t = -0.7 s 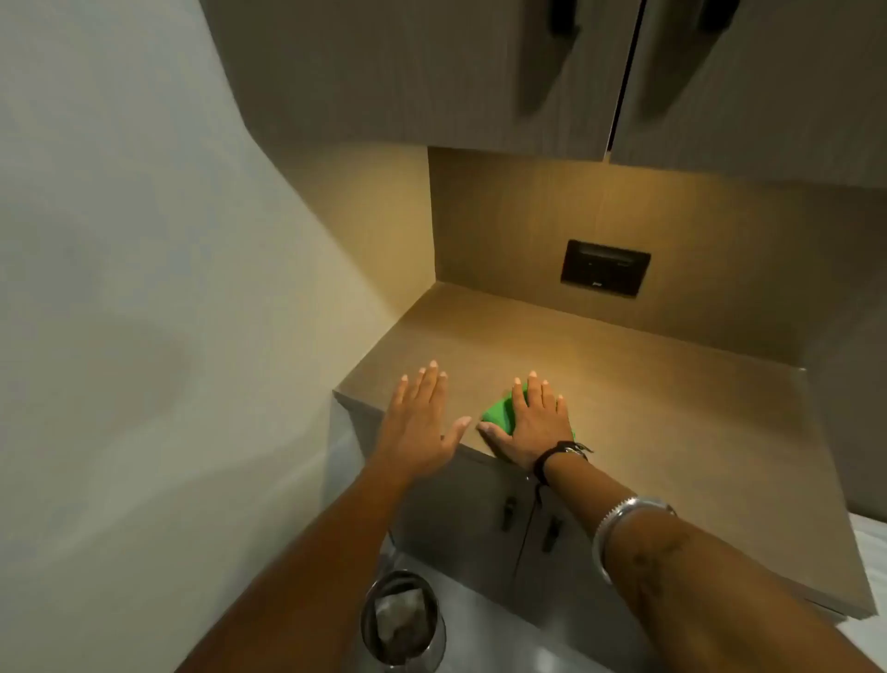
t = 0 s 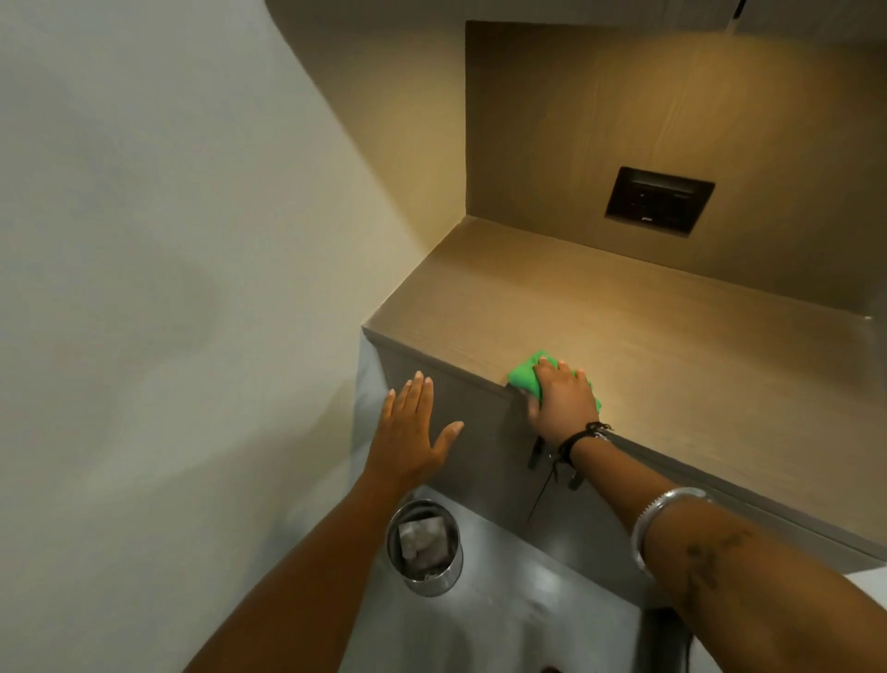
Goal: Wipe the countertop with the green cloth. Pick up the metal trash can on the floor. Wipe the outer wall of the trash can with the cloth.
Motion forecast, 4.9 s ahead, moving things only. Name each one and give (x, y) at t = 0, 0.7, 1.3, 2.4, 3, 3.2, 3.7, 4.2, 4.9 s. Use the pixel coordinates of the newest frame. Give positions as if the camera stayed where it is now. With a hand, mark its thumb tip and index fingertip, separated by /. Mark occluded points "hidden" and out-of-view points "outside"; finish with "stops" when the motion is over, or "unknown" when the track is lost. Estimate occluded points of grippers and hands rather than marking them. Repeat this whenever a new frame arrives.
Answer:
green cloth: (535, 376) (485, 522) (514, 599) (422, 573) (407, 579) (439, 590) (402, 588) (443, 593) (462, 590)
perforated metal trash can: (424, 547) (424, 547) (427, 542) (430, 591) (436, 597) (435, 603) (439, 613) (436, 618) (432, 610)
left hand: (456, 424)/(427, 380) (390, 541)/(372, 512) (429, 581)/(427, 584) (404, 622)/(408, 601) (407, 634)/(414, 620) (407, 637)/(415, 612) (414, 664)/(422, 641) (421, 637)/(426, 618) (417, 625)/(422, 608)
right hand: (529, 397)/(535, 371) (504, 505)/(491, 500) (524, 588)/(513, 583) (407, 582)/(418, 562) (390, 596)/(395, 573) (424, 605)/(435, 583) (386, 610)/(387, 585) (435, 587)/(436, 584) (456, 582)/(459, 580)

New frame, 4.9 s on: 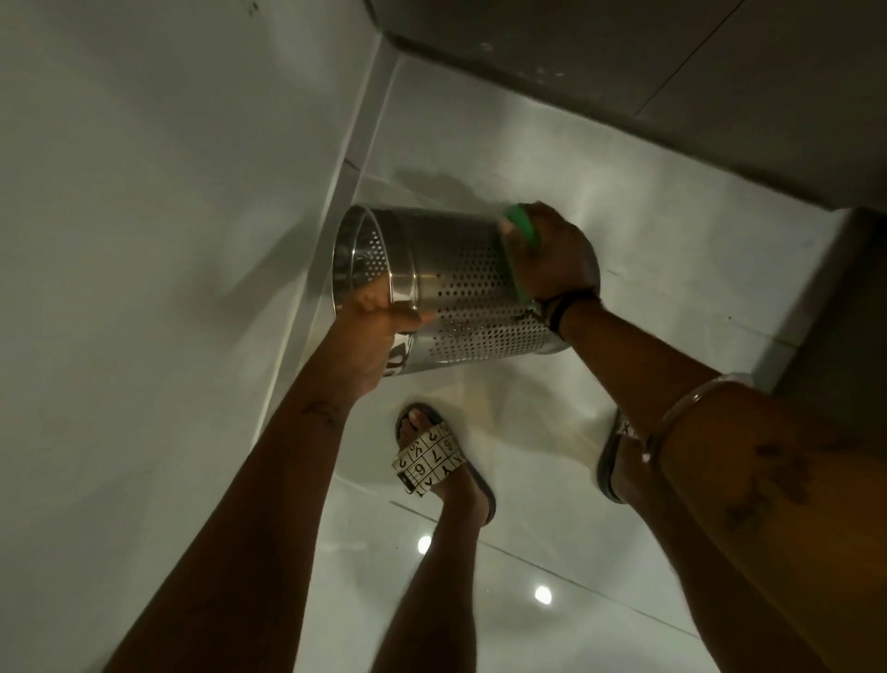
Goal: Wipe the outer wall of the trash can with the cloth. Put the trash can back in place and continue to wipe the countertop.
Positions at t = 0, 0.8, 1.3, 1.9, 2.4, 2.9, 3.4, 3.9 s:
green cloth: (521, 236) (421, 209) (518, 209) (502, 237) (405, 245) (549, 296) (612, 224) hidden
perforated metal trash can: (460, 287) (460, 291) (436, 250) (428, 283) (432, 298) (419, 291) (383, 225) hidden
left hand: (429, 320)/(436, 285) (439, 316)/(446, 292) (422, 270)/(417, 236) (387, 273)/(387, 262) (415, 322)/(422, 294) (462, 314)/(461, 309) (463, 320)/(452, 282) unknown
right hand: (509, 221)/(512, 216) (401, 207)/(399, 189) (506, 188)/(511, 185) (489, 236)/(501, 218) (390, 253)/(401, 218) (533, 265)/(541, 266) (640, 164)/(602, 173) unknown

